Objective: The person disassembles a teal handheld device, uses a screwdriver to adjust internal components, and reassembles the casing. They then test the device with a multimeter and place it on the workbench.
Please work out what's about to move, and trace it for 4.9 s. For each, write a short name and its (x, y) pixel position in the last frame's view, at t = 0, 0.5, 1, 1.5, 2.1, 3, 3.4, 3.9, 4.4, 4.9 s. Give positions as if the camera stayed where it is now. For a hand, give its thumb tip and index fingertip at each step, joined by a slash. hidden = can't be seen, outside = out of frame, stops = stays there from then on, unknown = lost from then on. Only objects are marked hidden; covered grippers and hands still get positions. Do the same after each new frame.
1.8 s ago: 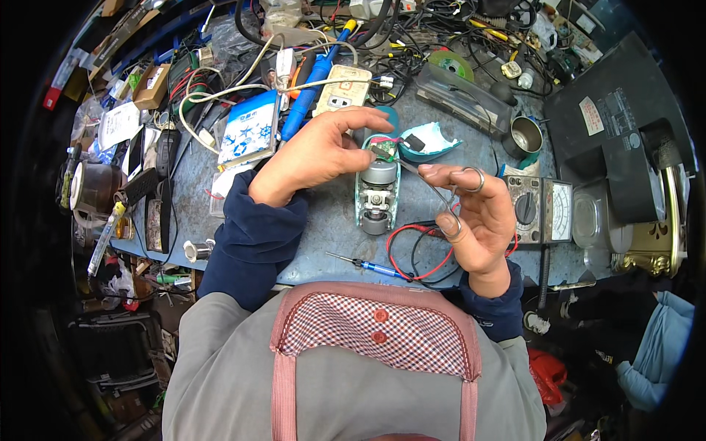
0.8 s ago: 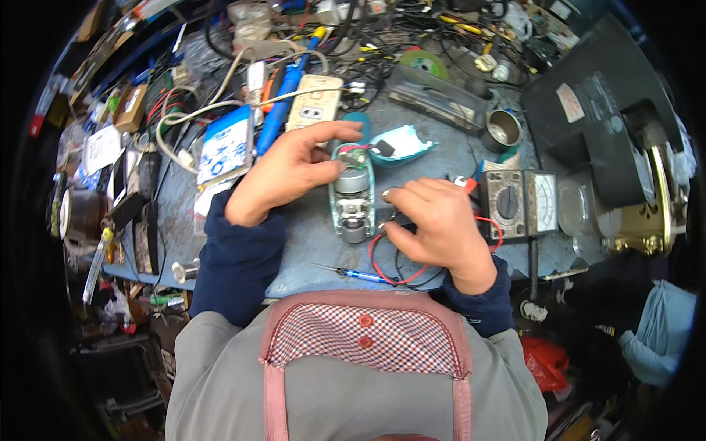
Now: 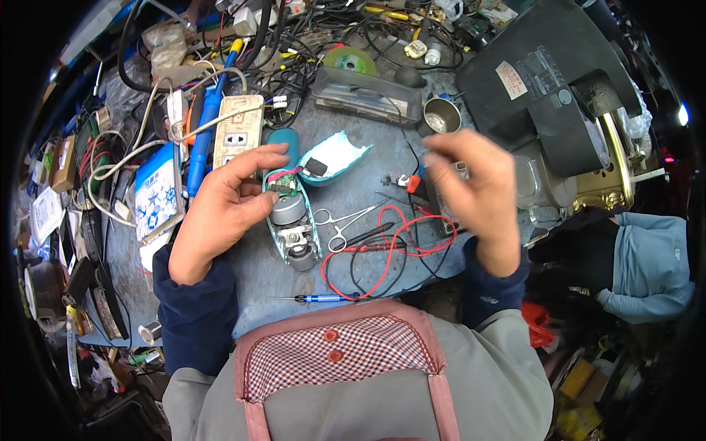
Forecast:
small blue screwdriver: (313, 299) (313, 299) (311, 297) (359, 282) (444, 117) (421, 172) (459, 137) (392, 157) (367, 165) (395, 150)
small metal cup: (441, 117) (441, 117) (441, 117) (441, 117) (438, 120) (360, 185) stops
left hand: (267, 202)/(286, 164) (267, 202)/(283, 163) (273, 192)/(289, 155) (269, 202)/(287, 162) (265, 205)/(285, 165) (262, 207)/(281, 164) stops
right hand: (432, 157)/(432, 143) (395, 188)/(397, 187) (348, 294)/(351, 285) (349, 299)/(349, 280) (437, 140)/(441, 95) (393, 187)/(405, 160) (511, 138)/(425, 96) (382, 172)/(389, 119) (365, 178)/(356, 124) (381, 166)/(398, 101)

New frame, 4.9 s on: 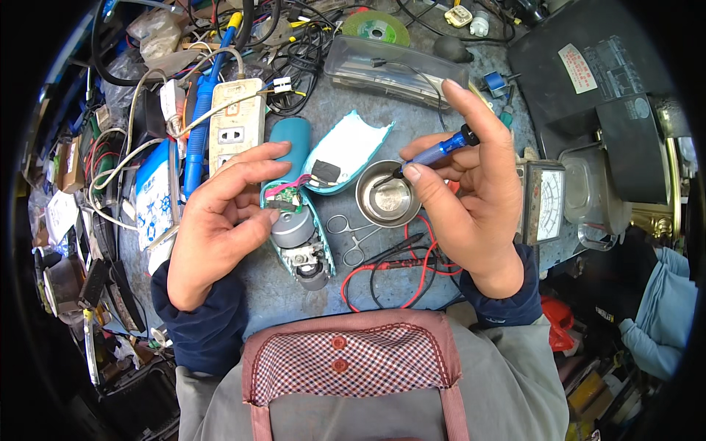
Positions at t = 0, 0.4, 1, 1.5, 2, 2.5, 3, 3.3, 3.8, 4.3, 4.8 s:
small blue screwdriver: (434, 153) (474, 172) (392, 234) (439, 124) (365, 94) (363, 98) (353, 117) (441, 231) (362, 271) (352, 268) (330, 271)
teal handheld device with exposed motor: (291, 220) (299, 214) (307, 210) stops
left hand: (268, 220)/(287, 169) (276, 208)/(297, 160) (284, 204)/(306, 155) (290, 203)/(307, 156) (288, 203)/(312, 146) stops
right hand: (415, 171)/(440, 86) (451, 177)/(534, 90) (380, 225)/(463, 203) (418, 127)/(518, 56) (340, 103)/(411, 15) (341, 108)/(403, 15) (336, 130)/(405, 25) (410, 222)/(551, 205) (355, 240)/(382, 312) (337, 268)/(322, 300) (334, 246)/(305, 321)

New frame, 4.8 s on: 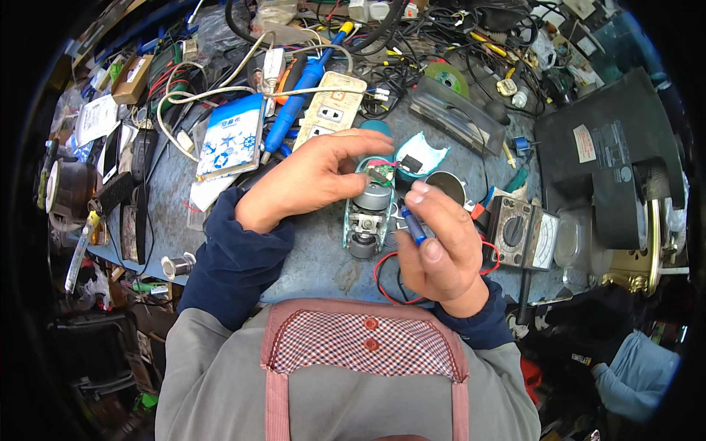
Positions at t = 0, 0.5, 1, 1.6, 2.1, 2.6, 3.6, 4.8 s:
small blue screwdriver: (411, 223) (420, 222) (428, 229) (404, 234) (395, 241) (418, 225) (476, 187) (471, 184)
teal handheld device with exposed motor: (372, 195) (374, 196) (374, 194) (368, 196) (362, 192) (358, 189) (354, 196) (355, 197)
left hand: (359, 182)/(392, 149) (362, 183)/(397, 151) (364, 183)/(396, 150) (354, 186)/(388, 154) (348, 184)/(380, 153) (341, 183)/(376, 151) (333, 192)/(366, 155) (335, 193)/(368, 156)
right hand: (399, 219)/(418, 231) (416, 222)/(432, 227) (396, 221)/(430, 216) (372, 245)/(381, 234) (371, 245)/(366, 242) (387, 236)/(407, 203) (457, 193)/(478, 154) (463, 191)/(473, 164)

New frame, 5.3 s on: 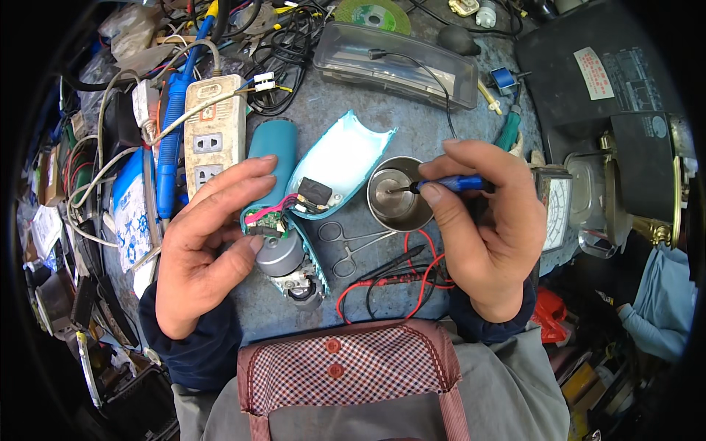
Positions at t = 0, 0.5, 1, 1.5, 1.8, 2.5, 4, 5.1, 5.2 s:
small blue screwdriver: (446, 184) (490, 195) (401, 108) (360, 127) (356, 127) (377, 121) (380, 125) (348, 290) (327, 308)
left hand: (250, 247)/(270, 183) (260, 208)/(280, 180) (280, 179)/(294, 162) (278, 177)/(293, 152) (286, 184)/(297, 159) (280, 176)/(292, 152) (278, 177)/(290, 153) (261, 231)/(298, 158) (261, 232)/(299, 159)
right hand: (436, 188)/(454, 142) (487, 192)/(558, 142) (401, 101)/(465, 28) (350, 122)/(398, 38) (350, 119)/(397, 36) (369, 114)/(417, 38) (372, 126)/(422, 39) (332, 262)/(396, 278) (319, 273)/(330, 335)

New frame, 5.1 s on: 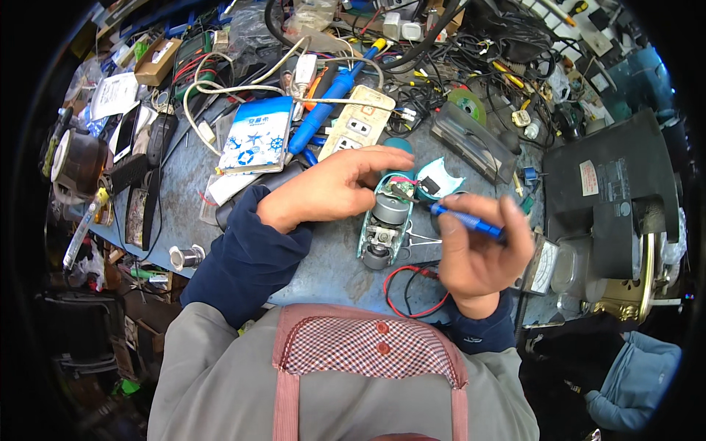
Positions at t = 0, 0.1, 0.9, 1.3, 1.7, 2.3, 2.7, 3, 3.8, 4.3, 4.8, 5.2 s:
small blue screwdriver: (459, 218) (443, 225) (393, 220) (388, 223) (382, 225) (389, 231) (394, 236) (375, 223) (378, 247) (402, 228) (399, 238) (384, 247)
teal handheld device with exposed motor: (389, 208) (390, 209) (388, 210) (388, 208) (387, 209) (392, 201) (391, 209) (391, 211) (391, 202) (390, 201) (391, 197) (395, 193)
left hand: (365, 200)/(415, 167) (365, 201)/(416, 167) (368, 205)/(417, 165) (385, 221)/(422, 169) (389, 221)/(424, 167) (390, 220)/(423, 165) (390, 222)/(422, 167) (390, 220)/(421, 166) (393, 220)/(415, 168) (385, 220)/(419, 165) stops
right hand: (438, 216)/(502, 191) (425, 222)/(477, 206) (401, 229)/(410, 224) (383, 253)/(373, 245) (392, 245)/(388, 237) (370, 259)/(360, 252) (396, 233)/(403, 230) (389, 240)/(389, 236) (370, 256)/(356, 247) (381, 244)/(367, 233) (375, 248)/(355, 243) (370, 254)/(343, 257)

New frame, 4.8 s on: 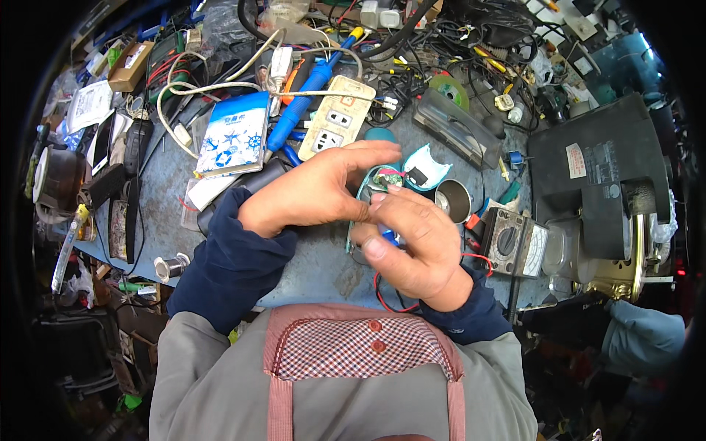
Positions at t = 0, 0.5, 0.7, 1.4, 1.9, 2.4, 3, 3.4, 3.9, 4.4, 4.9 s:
small blue screwdriver: (389, 236) (374, 246) (387, 226) (455, 178) (477, 161) (479, 164) (479, 164) (479, 164) (479, 164) hidden hidden
teal casing cover with white interior: (425, 169) (425, 169) (425, 169) (425, 169) (425, 169) (417, 172) (433, 138) (431, 134) (423, 149) (422, 177) (422, 177)
teal handheld device with exposed motor: (376, 190) (380, 185) (376, 187) (374, 196) (375, 201) (376, 201) (376, 200) (370, 202) (361, 201) (366, 203) (385, 205)
thin black cable with barrel plug: hidden hidden hidden hidden hidden hidden hidden hidden (491, 152) (460, 132) (459, 142)
left hand: (370, 212)/(401, 155) (373, 214)/(403, 156) (374, 213)/(402, 152) (378, 214)/(401, 152) (374, 178)/(396, 154) (369, 180)/(394, 154) (376, 182)/(398, 152) (364, 188)/(387, 155) (359, 184)/(379, 157) (386, 183)/(382, 140) (440, 147)/(444, 136)
right hand: (363, 244)/(343, 242) (358, 250)/(331, 256) (367, 235)/(356, 224) (396, 214)/(402, 206) (461, 153)/(470, 139) (407, 190)/(402, 171) (407, 185)/(396, 169) (389, 203)/(390, 181) (390, 189)/(391, 170) (454, 141)/(447, 126) (439, 154)/(427, 147)

